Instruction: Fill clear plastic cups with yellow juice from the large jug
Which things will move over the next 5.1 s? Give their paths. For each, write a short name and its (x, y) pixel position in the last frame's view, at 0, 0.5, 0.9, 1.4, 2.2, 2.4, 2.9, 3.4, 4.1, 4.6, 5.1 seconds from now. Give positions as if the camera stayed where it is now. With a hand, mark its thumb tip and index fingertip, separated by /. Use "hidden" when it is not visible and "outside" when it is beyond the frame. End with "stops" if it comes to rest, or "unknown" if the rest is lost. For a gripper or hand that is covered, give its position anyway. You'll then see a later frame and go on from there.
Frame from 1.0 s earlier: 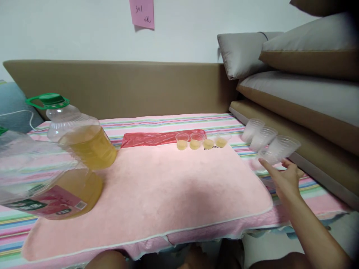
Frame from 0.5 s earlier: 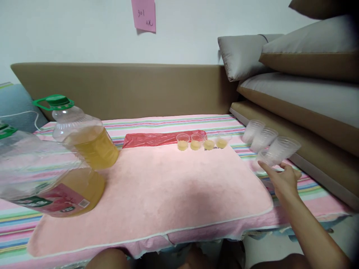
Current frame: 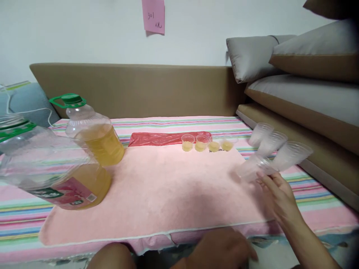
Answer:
clear plastic cup: (254, 167) (215, 189) (211, 191) (211, 190) (217, 192) (217, 192) (218, 191) (217, 190) (228, 171) (197, 180) (193, 181)
clear plastic cup: hidden hidden hidden hidden (198, 190) (198, 190) (199, 189) (199, 190) (172, 169) (160, 167) (162, 167)
left hand: outside/(246, 245) (218, 213)/(197, 179) (214, 211)/(195, 179) (208, 207)/(192, 178) (198, 200)/(191, 179) (198, 199)/(192, 179) (199, 199)/(192, 179) (200, 199)/(193, 178) (181, 176)/(158, 161) (172, 172)/(145, 162) (173, 173)/(146, 162)
right hand: (253, 173)/(253, 170) (215, 198)/(217, 176) (210, 205)/(210, 179) (214, 207)/(221, 172) (212, 203)/(225, 172) (212, 203)/(225, 174) (212, 198)/(223, 173) (213, 196)/(226, 173) (238, 175)/(258, 161) (190, 186)/(203, 160) (187, 186)/(197, 160)

